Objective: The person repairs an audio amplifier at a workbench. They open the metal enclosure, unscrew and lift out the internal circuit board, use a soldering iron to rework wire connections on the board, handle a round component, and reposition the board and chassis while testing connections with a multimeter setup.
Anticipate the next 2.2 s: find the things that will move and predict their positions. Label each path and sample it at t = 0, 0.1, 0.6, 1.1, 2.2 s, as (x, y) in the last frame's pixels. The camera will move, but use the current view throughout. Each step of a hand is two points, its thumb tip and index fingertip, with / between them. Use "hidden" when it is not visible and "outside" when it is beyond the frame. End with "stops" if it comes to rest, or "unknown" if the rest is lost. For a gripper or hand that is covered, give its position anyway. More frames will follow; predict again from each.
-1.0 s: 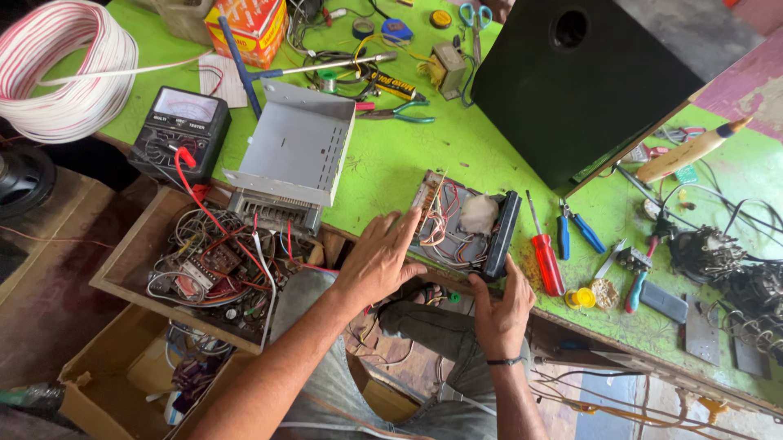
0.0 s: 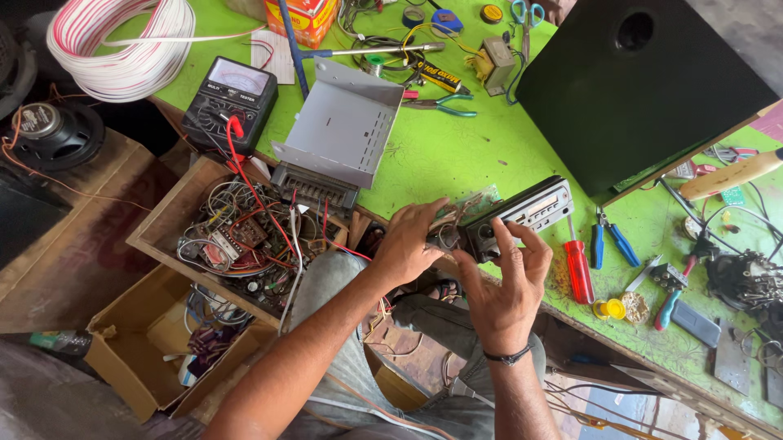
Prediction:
open amplifier chassis with black front panel: (495, 224) (495, 225) (504, 249) (493, 240) (487, 235)
left hand: (448, 248)/(444, 198) (449, 249)/(444, 199) (442, 257)/(452, 204) (447, 268)/(447, 204) (258, 177)/(267, 179)
right hand: (456, 256)/(495, 220) (458, 258)/(497, 223) (474, 294)/(522, 280) (485, 294)/(530, 286) (575, 294)/(577, 294)

